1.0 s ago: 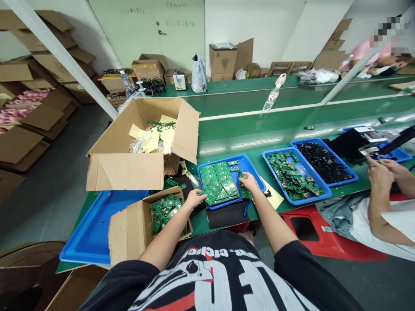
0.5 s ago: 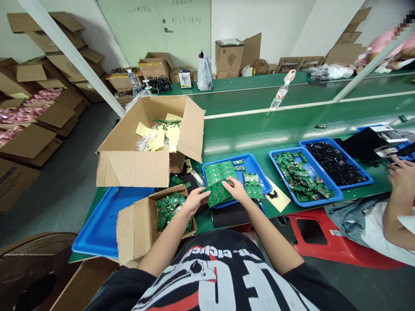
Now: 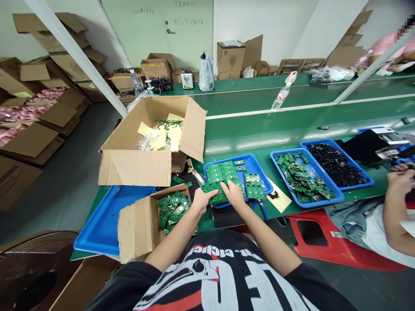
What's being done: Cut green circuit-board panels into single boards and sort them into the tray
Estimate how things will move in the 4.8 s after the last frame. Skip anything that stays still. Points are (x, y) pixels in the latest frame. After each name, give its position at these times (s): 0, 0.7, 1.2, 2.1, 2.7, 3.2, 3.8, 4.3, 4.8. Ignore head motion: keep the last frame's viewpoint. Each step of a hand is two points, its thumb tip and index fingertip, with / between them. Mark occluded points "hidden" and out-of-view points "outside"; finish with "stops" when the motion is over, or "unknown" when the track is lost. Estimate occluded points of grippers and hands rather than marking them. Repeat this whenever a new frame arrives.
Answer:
small green circuit-board panel section: (215, 192) (208, 190) (214, 191) (207, 189) (217, 190) (226, 177) (239, 170) hidden hidden
left hand: (220, 191)/(215, 186) (214, 187)/(213, 184) (215, 182)/(216, 182) (212, 183)/(213, 184) (217, 181)/(215, 187) (226, 176)/(223, 180) (238, 169)/(234, 173) (242, 165)/(238, 165) (244, 165)/(242, 162)
right hand: (222, 183)/(225, 190) (240, 170)/(241, 172) (216, 182)/(218, 187) (237, 170)/(238, 174) (216, 181)/(216, 184) (229, 176)/(230, 179) (241, 170)/(242, 174) (245, 167)/(246, 168) (236, 179)/(239, 177)

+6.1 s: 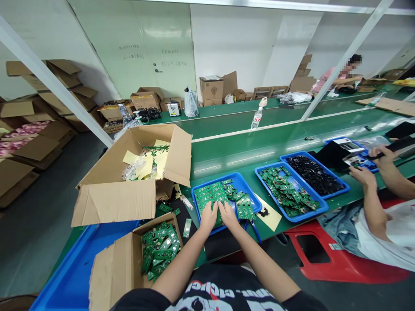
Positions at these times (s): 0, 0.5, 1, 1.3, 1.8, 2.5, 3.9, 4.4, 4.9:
partial green circuit-board panel: (244, 208) (244, 208) (244, 208) (244, 208) (244, 208) (244, 208) (245, 204) (255, 197) (236, 204)
left hand: (216, 203)/(216, 210) (218, 198)/(218, 204) (224, 195)/(221, 201) (228, 195)/(224, 198) (227, 193)/(225, 195) (225, 192)/(225, 198) (235, 190)/(231, 187) (246, 195)/(241, 187) (233, 198)/(228, 194)
right hand: (220, 202)/(218, 208) (222, 200)/(222, 204) (227, 196)/(228, 202) (229, 193)/(230, 200) (228, 190)/(225, 197) (228, 193)/(226, 199) (250, 210)/(252, 207) (264, 200)/(261, 198) (242, 202)/(240, 198)

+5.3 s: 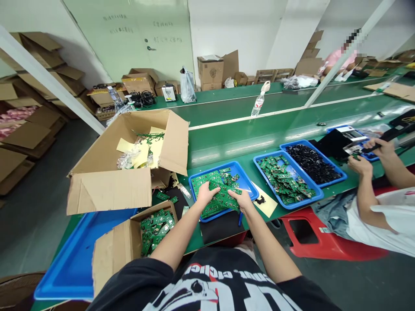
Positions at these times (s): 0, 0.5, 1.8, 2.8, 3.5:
partial green circuit-board panel: (224, 196) (215, 194) (221, 190) hidden hidden
left hand: (220, 189)/(216, 188) (210, 198)/(204, 183) (224, 184)/(221, 186) stops
right hand: (227, 191)/(228, 191) (222, 188)/(225, 189) (224, 181)/(226, 185) (235, 178)/(238, 182) (225, 181)/(225, 187)

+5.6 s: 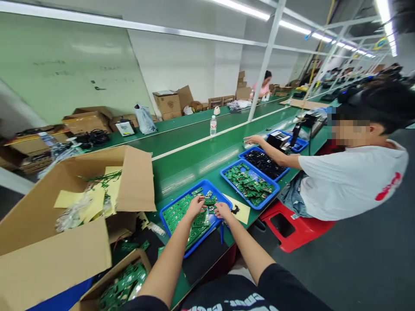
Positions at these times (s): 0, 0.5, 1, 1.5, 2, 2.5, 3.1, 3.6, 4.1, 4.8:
right hand: (215, 203)/(213, 208) (205, 209)/(210, 215) (194, 208)/(195, 212) (193, 207)/(194, 212) (195, 207)/(198, 212) (195, 207)/(198, 212) (194, 203)/(195, 211) (195, 204)/(198, 210) (197, 205)/(197, 213) (195, 208)/(199, 214)

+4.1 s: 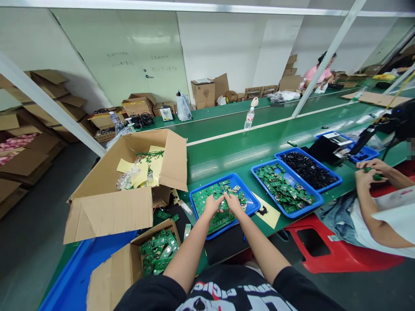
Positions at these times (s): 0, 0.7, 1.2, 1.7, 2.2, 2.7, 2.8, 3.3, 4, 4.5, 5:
left hand: (223, 196)/(220, 197) (223, 200)/(221, 203) (223, 200)/(221, 203) (215, 193)/(217, 198) (219, 196)/(217, 203) (220, 198)/(220, 204) (221, 199)/(220, 204) (220, 199)/(218, 204) (216, 201)/(216, 203) (223, 206)/(222, 203) (206, 216)/(204, 215)
right hand: (225, 193)/(223, 201) (222, 195)/(224, 202) (222, 195)/(226, 199) (234, 189)/(238, 193) (220, 194)/(220, 198) (221, 196)/(220, 204) (220, 196)/(221, 203) (221, 196)/(223, 204) (238, 193)/(242, 193) (232, 202)/(230, 204) (230, 206)/(232, 203)

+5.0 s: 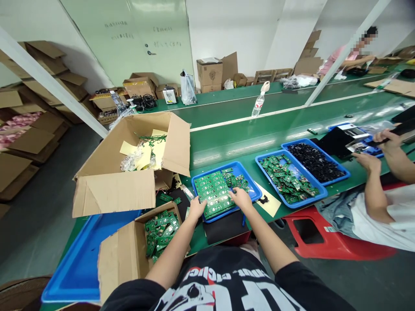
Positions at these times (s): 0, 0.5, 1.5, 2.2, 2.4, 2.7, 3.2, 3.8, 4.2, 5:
large green circuit-board panel: (215, 194) (215, 191) (181, 234) outside outside outside outside hidden hidden hidden
blue-handled cutting pliers: (244, 219) (244, 219) (254, 217) (246, 270) (237, 286) outside outside outside outside outside
left hand: (206, 200)/(204, 199) (208, 193)/(202, 189) (174, 233)/(165, 215) outside outside outside outside outside outside unknown
right hand: (231, 193)/(233, 190) (230, 195)/(231, 192) (253, 222)/(254, 220) (246, 270)/(240, 264) (236, 287)/(232, 280) outside outside outside outside outside

